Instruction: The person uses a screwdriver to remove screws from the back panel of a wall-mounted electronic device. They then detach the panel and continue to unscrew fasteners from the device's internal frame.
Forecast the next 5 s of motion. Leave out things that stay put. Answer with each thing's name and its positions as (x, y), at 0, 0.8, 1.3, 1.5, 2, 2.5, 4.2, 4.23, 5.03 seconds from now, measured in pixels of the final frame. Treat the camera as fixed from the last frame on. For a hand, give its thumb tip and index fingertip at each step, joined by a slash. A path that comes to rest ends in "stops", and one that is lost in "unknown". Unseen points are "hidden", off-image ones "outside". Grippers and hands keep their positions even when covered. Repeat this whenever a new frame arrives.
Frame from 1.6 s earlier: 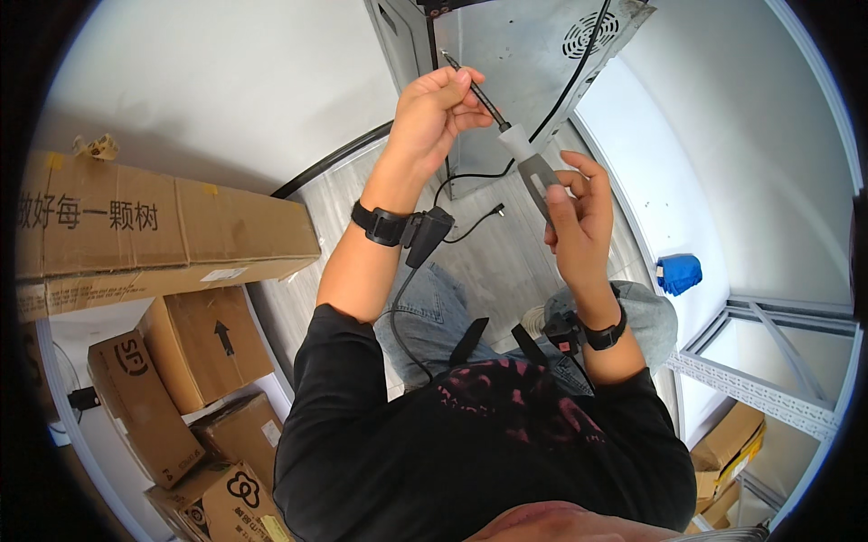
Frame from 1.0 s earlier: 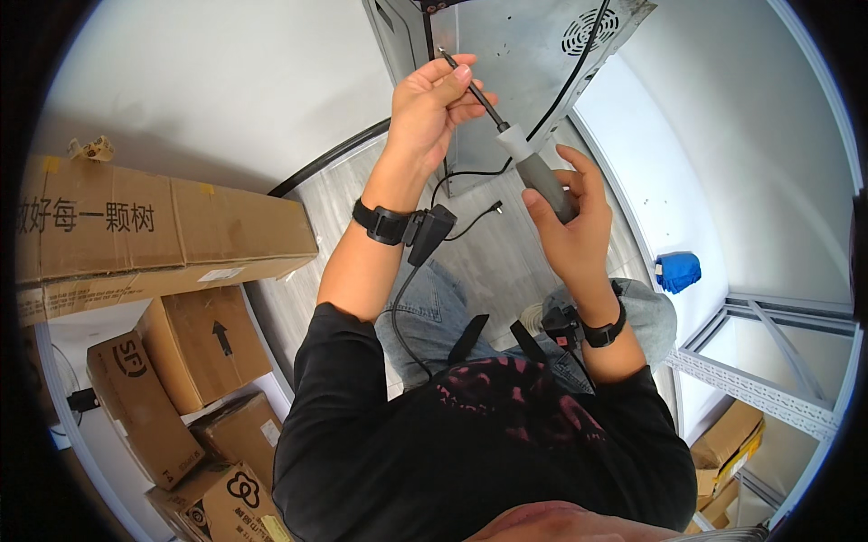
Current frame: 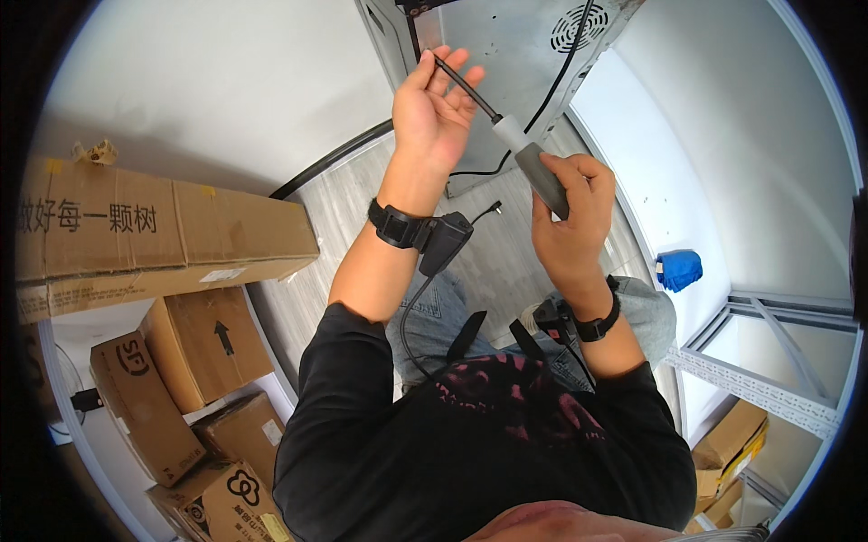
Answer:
right hand: (546, 190)/(548, 158) (532, 184)/(539, 159) (538, 183)/(551, 150) (529, 186)/(539, 146) (538, 189)/(542, 151) (537, 194)/(527, 180) (540, 217)/(519, 188) (543, 216)/(520, 189) (560, 212)/(550, 186)

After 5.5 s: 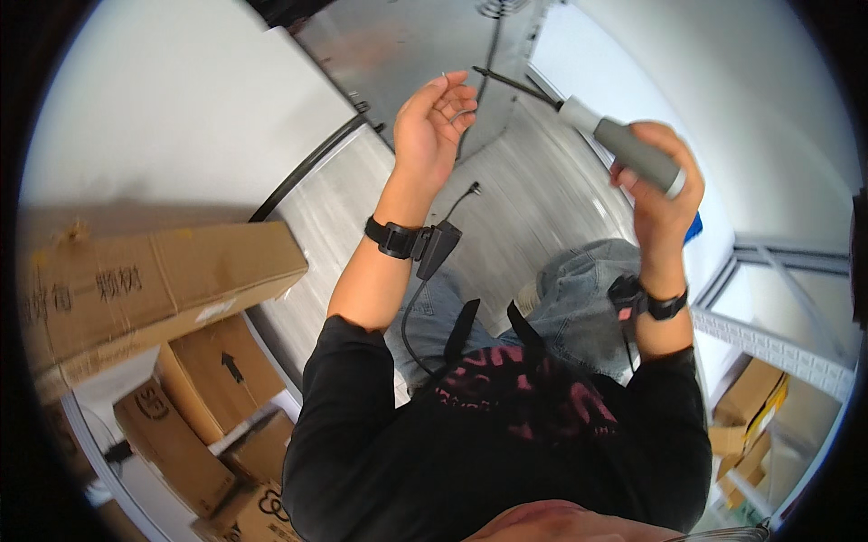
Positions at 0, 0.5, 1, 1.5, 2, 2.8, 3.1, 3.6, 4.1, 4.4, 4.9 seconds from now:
gray-handled screwdriver: (580, 117) (689, 176) (667, 211) (661, 206) (678, 92) (433, 158) (422, 171) (423, 172) (425, 172) (425, 170) (416, 175)
small silver screw: (443, 75) (548, 120) (596, 148) (621, 165) hidden hidden hidden hidden hidden hidden hidden
left hand: (437, 82)/(460, 79) (612, 156)/(616, 160) (623, 171)/(624, 167) (619, 168)/(622, 162) (545, 131)/(541, 135) (361, 111)/(384, 99) (363, 109)/(376, 94) (364, 109)/(375, 93) (365, 109)/(373, 91) (362, 107)/(372, 91) (368, 110)/(384, 106)
right hand: (621, 169)/(635, 127) (705, 203)/(698, 199) (678, 231)/(672, 229) (672, 226)/(667, 223) (710, 120)/(692, 106) (472, 203)/(466, 173) (453, 220)/(449, 189) (455, 220)/(450, 190) (461, 214)/(451, 190) (464, 210)/(451, 187) (432, 231)/(442, 192)

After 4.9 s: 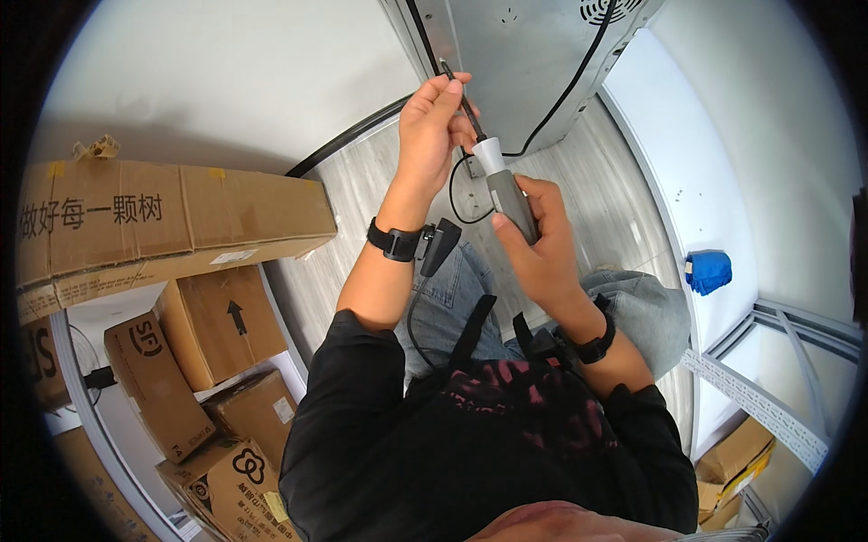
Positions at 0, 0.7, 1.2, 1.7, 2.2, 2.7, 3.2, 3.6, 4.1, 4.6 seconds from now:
left hand: (453, 81)/(469, 81) (465, 86)/(472, 106) (501, 122)/(498, 130) (510, 124)/(500, 148) (499, 122)/(492, 144) (496, 123)/(495, 137) (504, 127)/(499, 137) (499, 128)/(491, 143) (494, 127)/(495, 139) (492, 127)/(503, 136)
right hand: (496, 220)/(513, 182) (511, 208)/(523, 168) (517, 215)/(524, 169) (500, 222)/(517, 164) (497, 219)/(526, 156) (501, 219)/(510, 164) (507, 212)/(516, 161) (513, 207)/(521, 158) (508, 204)/(511, 169) (517, 200)/(513, 167)

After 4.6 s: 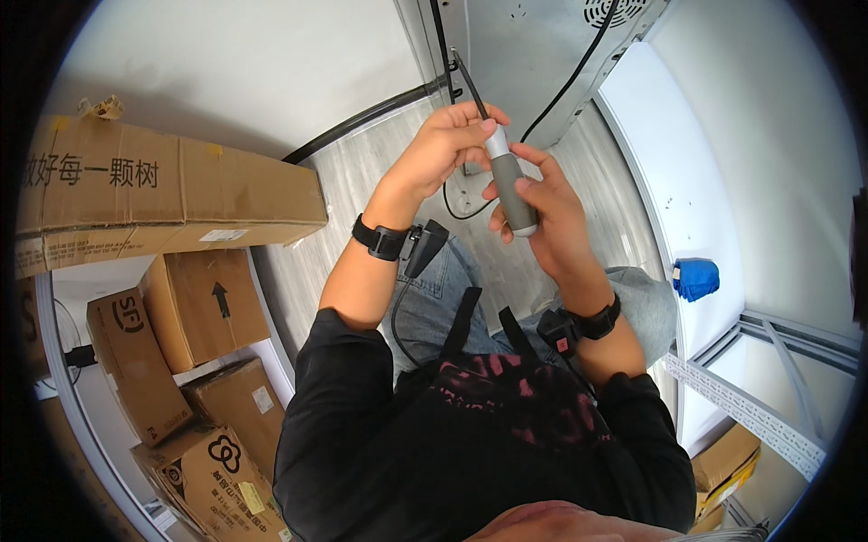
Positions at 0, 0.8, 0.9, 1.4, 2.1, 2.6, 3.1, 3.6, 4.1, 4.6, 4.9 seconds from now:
gray-handled screwdriver: (496, 145) (496, 148) (490, 147) (495, 152) (495, 153) (494, 152) (496, 152) (512, 158) (693, 188) (676, 270) (666, 261)
small silver screw: (454, 51) (454, 49) (451, 49) (454, 50) (452, 50) (450, 49) (452, 50) (456, 54) (644, 90) (681, 214) (663, 200)
left hand: (495, 111)/(504, 122) (498, 124)/(502, 114) (491, 124)/(499, 108) (501, 130)/(503, 110) (435, 67)/(470, 56) (441, 59)/(460, 55) (444, 59)/(459, 54) (453, 61)/(466, 61) (632, 85)/(645, 95) (681, 211)/(680, 214) (663, 201)/(661, 200)
right hand: (515, 180)/(512, 152) (509, 184)/(511, 155) (521, 175)/(504, 156) (497, 188)/(502, 161) (505, 183)/(501, 160) (507, 183)/(501, 159) (509, 181)/(503, 158) (527, 189)/(521, 164) (707, 219)/(700, 190) (675, 288)/(678, 274) (665, 276)/(666, 268)

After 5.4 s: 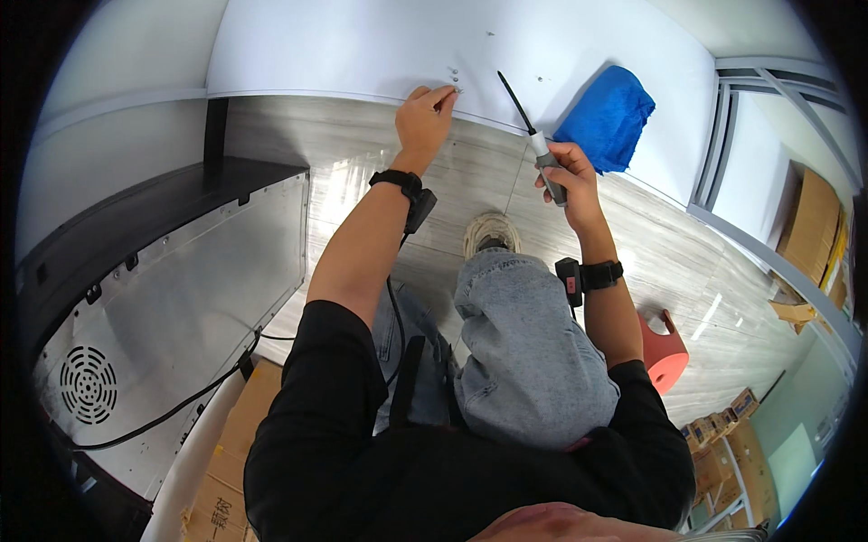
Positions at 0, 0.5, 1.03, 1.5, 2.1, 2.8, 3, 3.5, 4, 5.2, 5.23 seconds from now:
gray-handled screwdriver: (540, 146) (453, 117) (191, 140) (174, 188) (223, 274) (208, 268) (207, 266) (207, 261) (197, 269) (203, 258) (201, 263)
left hand: (453, 95)/(451, 90) (394, 115)/(401, 117) (231, 221)/(250, 232) (222, 238)/(226, 223) (175, 271)/(179, 241) (156, 251)/(147, 232) (152, 251)/(144, 232) (150, 252)/(145, 229) (152, 251)/(168, 247) (182, 262)/(182, 231) (180, 265)/(180, 233)
right hand: (548, 169)/(546, 148) (473, 140)/(464, 114) (213, 147)/(210, 132) (188, 188)/(197, 179) (252, 293)/(239, 257) (234, 292)/(221, 260) (237, 284)/(222, 257) (235, 283)/(222, 248) (235, 303)/(201, 251) (224, 273)/(228, 230) (223, 280)/(226, 242)

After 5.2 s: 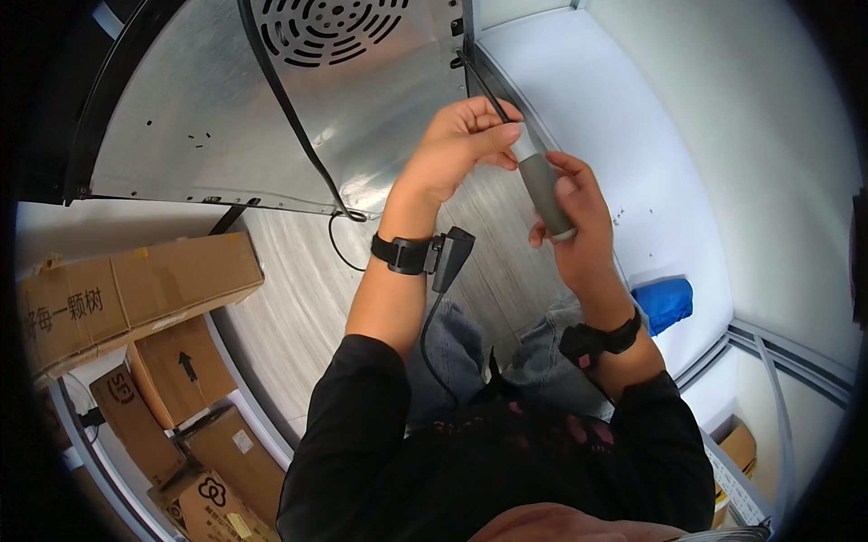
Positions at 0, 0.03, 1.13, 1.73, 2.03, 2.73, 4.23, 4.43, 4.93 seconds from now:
gray-handled screwdriver: (523, 145) (521, 145) (522, 155) (529, 166) (546, 167) (612, 239) (640, 221) (652, 196) (578, 97)
small silver screw: (461, 53) (459, 54) (459, 54) (456, 69) (463, 72) (574, 179) hidden hidden hidden
left hand: (515, 126)/(520, 113) (514, 126)/(520, 112) (508, 118)/(522, 101) (436, 71)/(463, 70) (455, 70)/(473, 69) (576, 176)/(580, 180) (605, 212)/(607, 209) (592, 200)/(594, 197) (485, 110)/(489, 101)
right hand: (562, 179)/(551, 158) (560, 181)/(544, 161) (553, 189)/(536, 167) (565, 200)/(545, 177) (588, 195)/(565, 175) (633, 252)/(620, 242) (640, 236)/(641, 230) (649, 215)/(652, 206) (602, 124)/(584, 123)

